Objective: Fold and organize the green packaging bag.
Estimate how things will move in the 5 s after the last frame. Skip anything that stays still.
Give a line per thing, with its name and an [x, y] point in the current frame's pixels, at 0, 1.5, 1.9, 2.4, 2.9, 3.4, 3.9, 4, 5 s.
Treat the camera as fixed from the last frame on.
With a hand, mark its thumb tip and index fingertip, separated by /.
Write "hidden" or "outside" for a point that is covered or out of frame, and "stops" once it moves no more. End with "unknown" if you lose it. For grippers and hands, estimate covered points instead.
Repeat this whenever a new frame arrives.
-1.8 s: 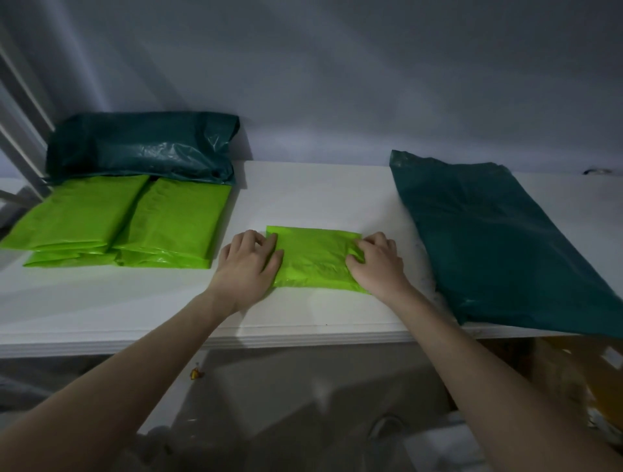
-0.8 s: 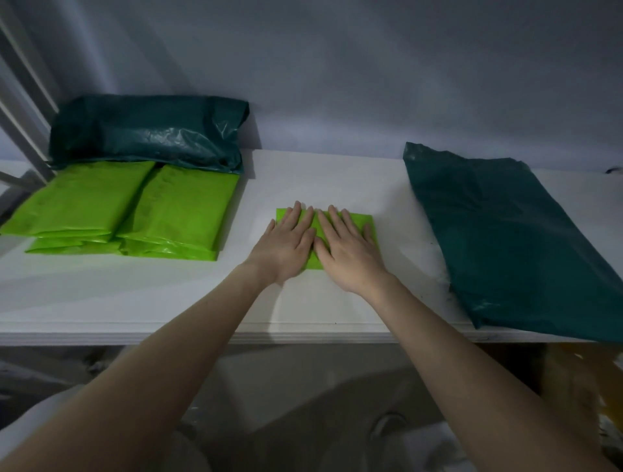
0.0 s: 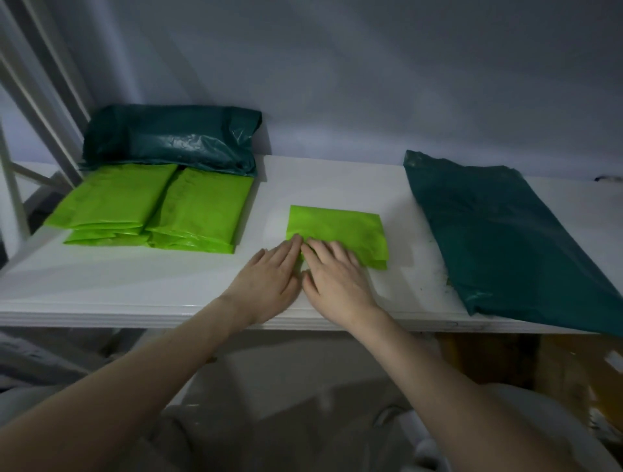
small lime green packaging bag: [337, 236] [336, 227] [337, 228] [344, 234] [323, 257] [289, 205] [212, 193] [210, 192] [190, 195]
left hand: [298, 274]/[298, 239] [349, 268]/[342, 246] [356, 271]/[344, 255] [346, 268]/[332, 255] [305, 240]/[287, 230] [263, 192]/[249, 173] [181, 192]/[161, 159] [186, 198]/[175, 163] [243, 180]/[235, 159]
right hand: [306, 275]/[305, 255] [350, 271]/[355, 240] [365, 269]/[376, 249] [369, 249]/[377, 237] [328, 248]/[356, 224] [296, 216]/[321, 195] [198, 200]/[236, 171] [196, 198]/[235, 169] [270, 183]/[288, 155]

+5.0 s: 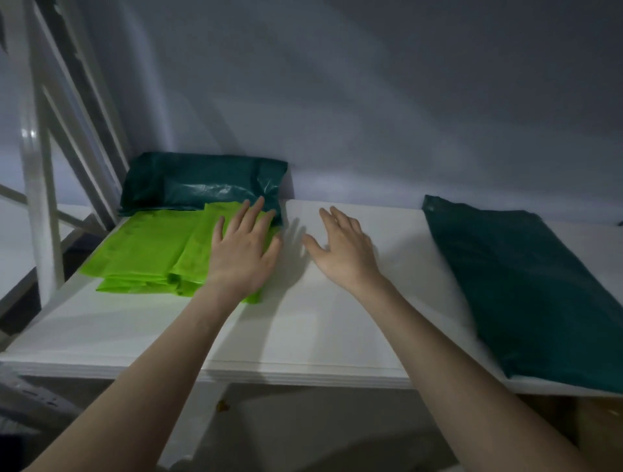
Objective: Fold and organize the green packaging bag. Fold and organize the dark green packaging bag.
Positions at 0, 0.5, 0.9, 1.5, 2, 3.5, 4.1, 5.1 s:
small lime green packaging bag: [226, 241] [241, 245] stops
large dark green packaging bag: [533, 292] [533, 292] [505, 292] [468, 299] [415, 248] [391, 205] [381, 240] [359, 276]
left hand: [280, 231]/[272, 208] [437, 265]/[422, 235] [503, 290]/[473, 274] [513, 258]/[493, 266] [439, 245]/[439, 212] [293, 118]/[301, 158] [295, 139]/[294, 112] [357, 263]/[347, 253]
right hand: [306, 233]/[322, 204] [480, 245]/[499, 218] [586, 296]/[610, 279] [532, 323]/[560, 296] [583, 230]/[609, 228] [603, 176]/outside [590, 198]/[566, 175] [384, 270]/[394, 251]

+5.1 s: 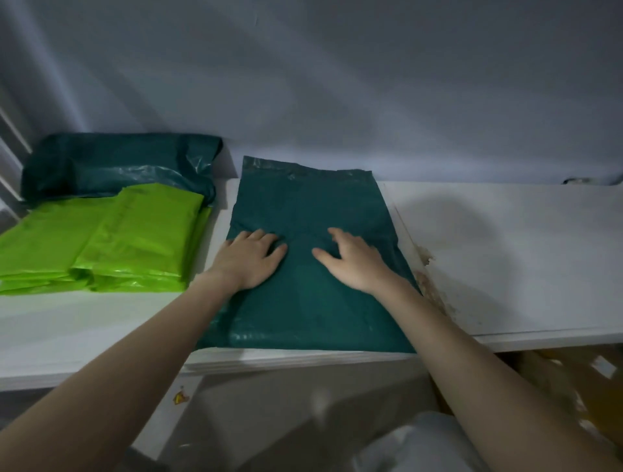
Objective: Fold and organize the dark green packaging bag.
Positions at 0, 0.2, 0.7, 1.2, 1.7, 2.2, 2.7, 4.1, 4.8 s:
large dark green packaging bag: [310, 255] [310, 253] [309, 249] [310, 254] [314, 252] [312, 250] [310, 254] [307, 294] [311, 289]
left hand: [286, 242]/[279, 232] [287, 242]/[281, 230] [276, 231]/[275, 217] [297, 294]/[295, 255] [275, 276]/[248, 243] [244, 230]/[238, 213] [247, 204]/[229, 201] [299, 230]/[293, 215] [304, 212]/[296, 195]
right hand: [313, 246]/[327, 226] [312, 249]/[324, 232] [308, 240]/[320, 215] [297, 291]/[300, 253] [345, 277]/[362, 248] [368, 236]/[381, 224] [379, 217]/[396, 209] [301, 214]/[308, 193] [304, 216]/[317, 196]

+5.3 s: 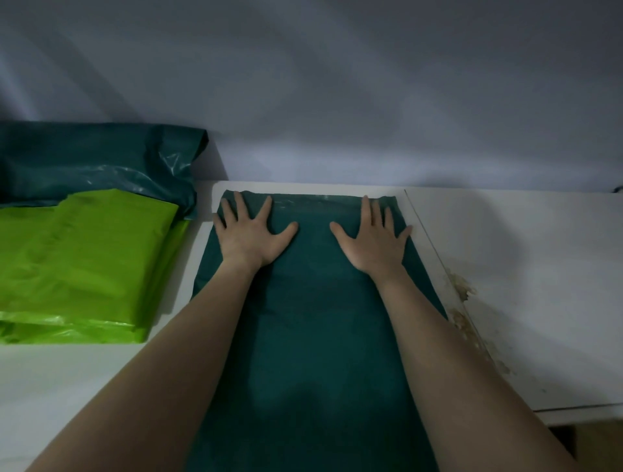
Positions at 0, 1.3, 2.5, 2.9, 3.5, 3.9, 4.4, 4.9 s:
large dark green packaging bag: [314, 324] [319, 352] [334, 308] [347, 271] [353, 310] [358, 341] [360, 362] [338, 306]
left hand: [296, 222]/[269, 194] [207, 270]/[200, 273] [223, 221]/[229, 217] [219, 201]/[245, 205] [244, 262]/[263, 228] [267, 282]/[269, 257] [268, 350]/[282, 330] [250, 268]/[262, 265]
right hand: [333, 223]/[366, 196] [414, 284]/[426, 285] [439, 249]/[421, 246] [470, 215]/[435, 224] [504, 227]/[456, 250] [474, 273]/[453, 291] [472, 368]/[451, 333] [456, 311]/[443, 284]

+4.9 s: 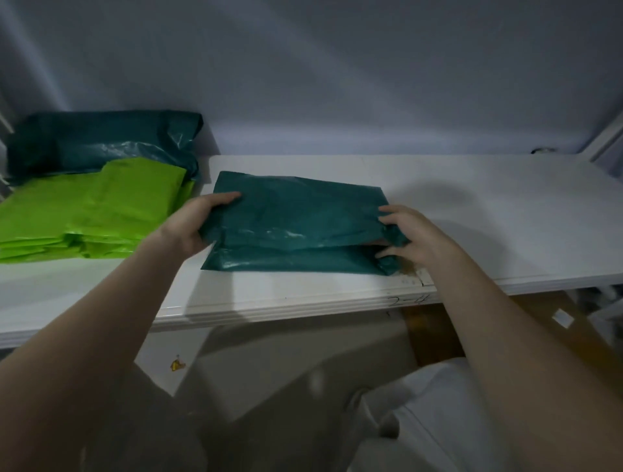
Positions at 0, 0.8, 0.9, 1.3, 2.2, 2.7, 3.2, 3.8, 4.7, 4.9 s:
left hand: [242, 197]/[250, 199] [243, 235]/[244, 205] [243, 238]/[244, 204] [245, 246]/[229, 213] [286, 203]/[290, 184] [277, 195]/[267, 183] [275, 193]/[238, 179] [231, 217]/[235, 208] [246, 289]/[250, 250] [272, 284]/[267, 240]
right hand: [378, 222]/[373, 209] [375, 237]/[375, 225] [375, 237]/[376, 223] [377, 251]/[376, 234] [292, 203]/[292, 182] [315, 197]/[331, 187] [326, 190]/[356, 184] [257, 225]/[265, 205] [249, 283]/[256, 248] [264, 283]/[275, 251]

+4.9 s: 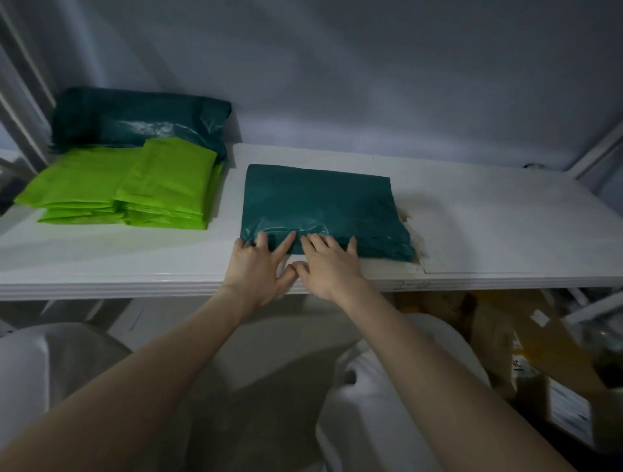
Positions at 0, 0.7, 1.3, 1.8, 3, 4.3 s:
large dark green packaging bag: [321, 211] [327, 204] [332, 203] [334, 201] [316, 206] [271, 177]
left hand: [302, 259]/[297, 221] [306, 254]/[299, 219] [308, 249]/[299, 216] [301, 243]/[289, 214] [285, 184]/[275, 170] [244, 168]/[249, 151]
right hand: [294, 258]/[302, 232] [345, 252]/[352, 227] [382, 250]/[393, 236] [385, 236]/[392, 235] [350, 199]/[362, 184] [291, 178]/[298, 162]

